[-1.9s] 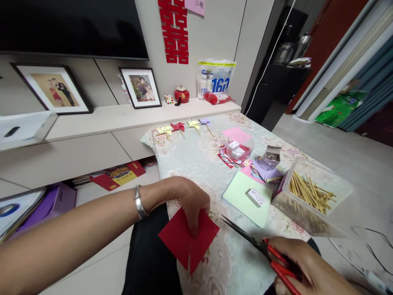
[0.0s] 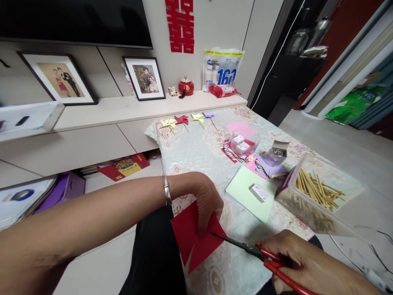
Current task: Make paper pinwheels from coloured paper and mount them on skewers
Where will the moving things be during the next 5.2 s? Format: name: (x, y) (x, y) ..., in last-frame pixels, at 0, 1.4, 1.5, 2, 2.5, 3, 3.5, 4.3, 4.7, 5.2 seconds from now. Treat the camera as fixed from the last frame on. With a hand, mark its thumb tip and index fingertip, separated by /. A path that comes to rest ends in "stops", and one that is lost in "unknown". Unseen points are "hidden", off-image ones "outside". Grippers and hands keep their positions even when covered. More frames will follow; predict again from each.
red paper square (pinwheel): (198, 234) (197, 203) (211, 191) (237, 171) (242, 176) (243, 175) (240, 166) (248, 168) (241, 166) (239, 167)
red-handled scissors: (259, 252) (258, 232) (251, 224) (210, 207) (214, 203) stops
left hand: (195, 240)/(204, 238) (208, 206)/(211, 205) (219, 192)/(220, 191) (243, 168)/(238, 163) (248, 172)/(243, 169) (248, 170)/(243, 168) (245, 163)/(240, 159) unknown
right hand: (266, 274)/(280, 290) (259, 248)/(264, 257) (253, 242)/(254, 244) (208, 212)/(211, 207) unknown

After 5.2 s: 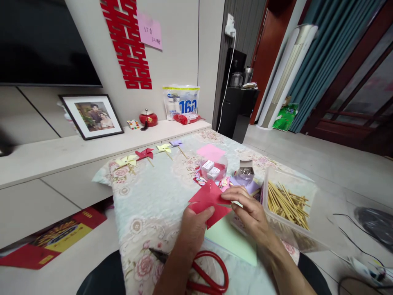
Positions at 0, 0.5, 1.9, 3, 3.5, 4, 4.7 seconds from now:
red paper square (pinwheel): (210, 204) (211, 206) (215, 209) (221, 220) (224, 227) (226, 229) (221, 205)
left hand: (218, 206)/(217, 198) (220, 208)/(218, 199) (221, 214)/(219, 205) (226, 224)/(224, 209) (228, 231)/(226, 210) (227, 234)/(229, 216) (224, 210)/(225, 200)
right hand: (233, 203)/(221, 199) (231, 213)/(219, 212) (225, 213)/(228, 219) (228, 206)/(226, 182) (227, 223)/(222, 190) (234, 232)/(218, 193) (224, 204)/(234, 177)

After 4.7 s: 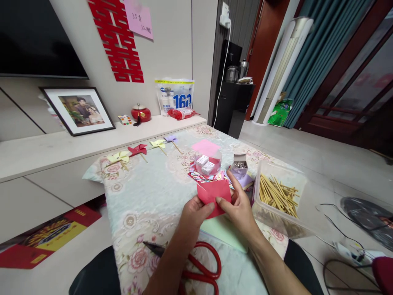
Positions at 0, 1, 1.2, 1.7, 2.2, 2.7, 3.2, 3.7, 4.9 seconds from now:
red paper square (pinwheel): (214, 197) (202, 198) (203, 200) (203, 200) (205, 200) (207, 202) (207, 203) (208, 204) (216, 216)
left hand: (217, 203)/(218, 193) (205, 197)/(206, 190) (206, 198)/(206, 191) (207, 199)/(207, 195) (211, 202)/(210, 200) (213, 206)/(212, 207) (214, 207)/(212, 207) (214, 210)/(212, 207) (218, 225)/(219, 225)
right hand: (217, 197)/(227, 171) (222, 203)/(212, 200) (218, 204)/(211, 204) (214, 211)/(208, 212) (213, 209)/(217, 216) (217, 212)/(219, 217) (218, 212)/(219, 217) (218, 212)/(219, 218) (222, 223)/(210, 188)

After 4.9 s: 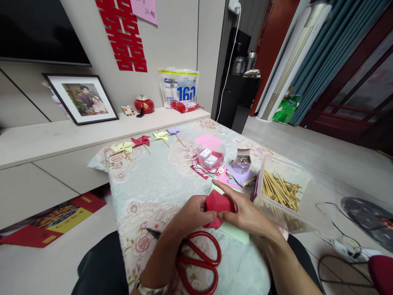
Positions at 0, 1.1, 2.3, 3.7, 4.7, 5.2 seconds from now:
red paper square (pinwheel): (218, 207) (219, 193) (208, 193) (209, 198) stops
left hand: (220, 216)/(221, 216) (216, 194)/(218, 191) (211, 192)/(210, 189) (214, 199)/(212, 198) (216, 201)/(214, 198) (217, 202)/(214, 199)
right hand: (224, 214)/(213, 181) (220, 193)/(224, 166) (225, 192)/(219, 184) (221, 204)/(221, 209) stops

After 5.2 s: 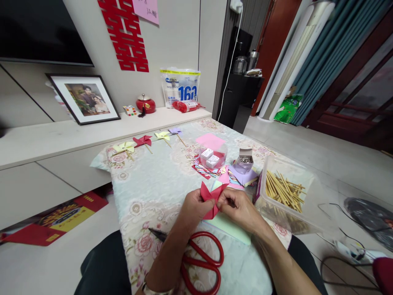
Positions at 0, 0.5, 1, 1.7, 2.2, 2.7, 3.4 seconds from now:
red paper square (pinwheel): (212, 199) (218, 209) (221, 214) (220, 202) (216, 194) (211, 195) (210, 195)
left hand: (219, 202)/(216, 199) (222, 212)/(220, 210) (222, 218)/(222, 216) (217, 199)/(218, 200) (222, 195)/(221, 193) (215, 191)/(215, 189) (214, 193)/(214, 192)
right hand: (222, 205)/(223, 210) (226, 200)/(227, 171) (227, 216)/(215, 183) (225, 203)/(224, 170) (221, 193)/(228, 168) (228, 189)/(229, 171) (225, 199)/(215, 199)

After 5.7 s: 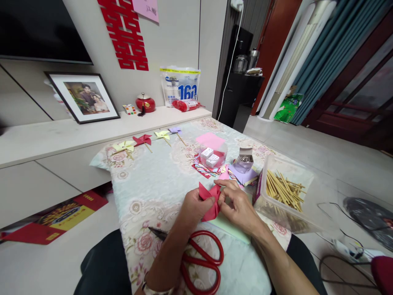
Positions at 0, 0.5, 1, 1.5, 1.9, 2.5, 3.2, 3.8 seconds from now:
right hand: (223, 202)/(222, 207) (222, 194)/(222, 187) (219, 197)/(224, 170) (220, 200)/(224, 169) (221, 199)/(225, 170) (260, 163)/(257, 169) (242, 161)/(242, 156) (242, 162)/(243, 157)

